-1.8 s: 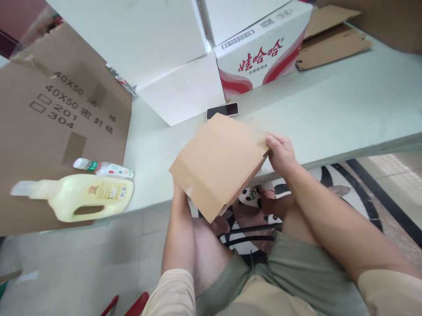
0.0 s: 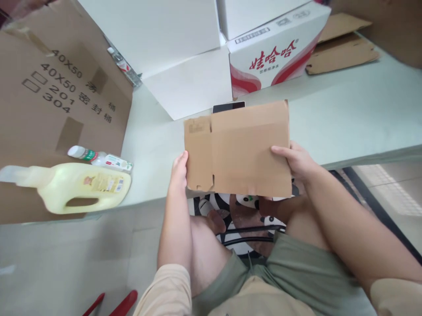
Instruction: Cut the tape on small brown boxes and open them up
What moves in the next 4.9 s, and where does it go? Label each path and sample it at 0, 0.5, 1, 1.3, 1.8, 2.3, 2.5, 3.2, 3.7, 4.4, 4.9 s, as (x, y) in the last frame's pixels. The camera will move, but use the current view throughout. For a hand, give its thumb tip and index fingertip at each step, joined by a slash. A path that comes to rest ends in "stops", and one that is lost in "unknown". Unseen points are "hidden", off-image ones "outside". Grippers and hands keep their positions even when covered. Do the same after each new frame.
small brown cardboard box: (239, 149) outside (336, 35) stops
small brown cardboard box: hidden (122, 100) (122, 100) (122, 100) (122, 100) (128, 102) (137, 117) (219, 144) (226, 146) (214, 131) (216, 130)
left hand: (187, 148)/(190, 153) (187, 149)/(190, 152) (189, 147)/(192, 150) (188, 159)/(185, 159) (156, 160)/(157, 162) (156, 155)/(157, 156) (142, 162)/(141, 163) (181, 147)/(193, 143) (188, 144)/(192, 140) (206, 155)/(206, 152) (192, 149)/(202, 149)
right hand: (268, 147)/(262, 146) (416, 116)/outside (334, 86)/(319, 108) (274, 120)/(270, 134) (158, 134)/(159, 135) (126, 114)/(130, 113) (143, 122)/(150, 122) (243, 136)/(249, 124) (263, 132)/(256, 124) (228, 159)/(232, 131) (239, 151)/(236, 128)

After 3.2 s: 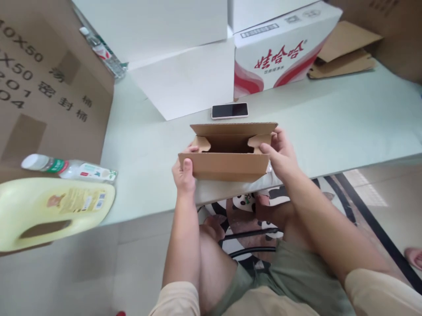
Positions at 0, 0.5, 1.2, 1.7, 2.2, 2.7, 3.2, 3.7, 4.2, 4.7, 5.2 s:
white utility knife: (265, 154) (265, 154) (265, 154) (265, 154) (265, 149) (266, 144) (284, 140) (244, 157) (238, 159) (295, 147) (262, 138)
small brown cardboard box: (228, 153) (235, 155) (220, 137) (223, 136) (235, 143) (224, 159) (229, 159) (231, 163) (231, 162) (235, 161) (223, 144)
left hand: (187, 158)/(198, 152) (193, 153)/(196, 147) (211, 164)/(208, 159) (197, 158)/(205, 157) (220, 160)/(224, 160) (208, 167)/(215, 153) (211, 167)/(219, 154) (224, 173)/(228, 156) (226, 171)/(229, 155) (217, 175)/(221, 157) (177, 163)/(192, 154)
right hand: (259, 145)/(262, 131) (282, 142)/(269, 131) (243, 172)/(245, 140) (256, 164)/(249, 136) (261, 161)/(250, 149) (261, 151)/(257, 147) (281, 140)/(270, 131) (235, 159)/(231, 152) (231, 161)/(226, 156) (284, 151)/(283, 144) (252, 163)/(245, 152)

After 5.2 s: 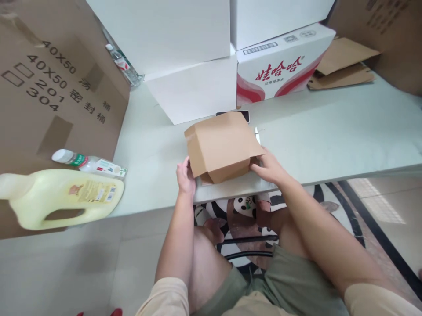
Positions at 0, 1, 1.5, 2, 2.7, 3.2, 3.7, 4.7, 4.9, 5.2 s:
small brown cardboard box: (223, 147) (225, 156) (224, 165) (218, 168) (217, 157) (329, 119) (361, 40) hidden hidden hidden
right hand: (250, 165)/(244, 155) (268, 141)/(270, 155) (273, 142)/(274, 158) (267, 142)/(262, 144) (252, 156)/(250, 160) (329, 149)/(346, 158) (388, 52)/(355, 89) (135, 129)/(133, 126) (110, 122)/(101, 112) (115, 122)/(119, 123)

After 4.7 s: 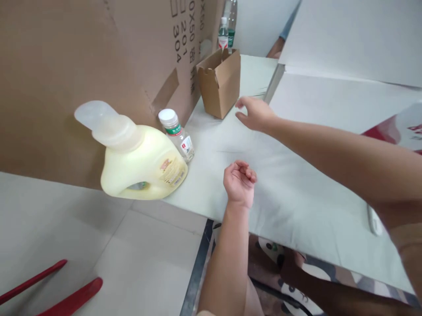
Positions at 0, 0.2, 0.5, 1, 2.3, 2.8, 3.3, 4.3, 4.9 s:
white utility knife: (374, 219) (374, 219) (374, 219) hidden hidden hidden hidden (406, 202) (376, 224)
small brown cardboard box: (220, 83) (220, 86) (224, 88) (319, 183) (321, 174) (327, 179) (331, 185) (331, 188) (333, 188)
left hand: (233, 163)/(244, 167) (228, 161)/(238, 165) (225, 162)/(232, 165) (273, 177)/(278, 161) (305, 172)/(272, 147) (326, 198)/(292, 150) (339, 192)/(308, 175) (355, 209)/(364, 192) (354, 211)/(361, 193)
right hand: (238, 113)/(235, 109) (209, 93)/(207, 79) (224, 96)/(225, 99) outside/(414, 190) outside/(390, 192) outside/(384, 192) outside/(398, 188) (382, 210)/(368, 194) (369, 225)/(359, 211)

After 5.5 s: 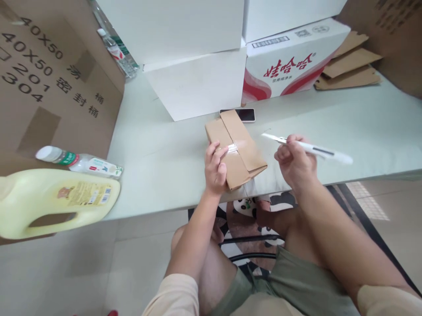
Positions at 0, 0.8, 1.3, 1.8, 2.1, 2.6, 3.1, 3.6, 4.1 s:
white utility knife: (309, 148) (265, 172) (268, 175) (309, 165) (271, 151) (290, 138) stops
small brown cardboard box: (235, 150) (235, 149) (236, 149) (235, 150) (224, 143) (229, 139) (234, 136) (232, 152) (220, 160)
left hand: (220, 164)/(228, 149) (227, 166)/(232, 150) (227, 166)/(231, 151) (218, 166)/(223, 150) (181, 157)/(193, 150) (202, 160)/(189, 145) (202, 156)/(196, 149) unknown
right hand: (287, 142)/(283, 142) (249, 161)/(247, 160) (251, 163)/(250, 165) (284, 149)/(280, 150) (269, 157)/(263, 146) (242, 157)/(246, 145) (266, 137)/(268, 150) (279, 138)/(277, 153) (267, 144)/(268, 143)

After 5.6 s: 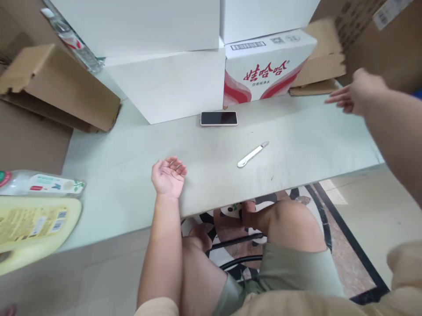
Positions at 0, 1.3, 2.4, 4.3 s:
small brown cardboard box: (63, 90) (64, 118) (216, 172) (210, 161)
left hand: (161, 157)/(172, 159) (102, 181)/(106, 182) (159, 179)/(177, 157) (186, 164)/(191, 166)

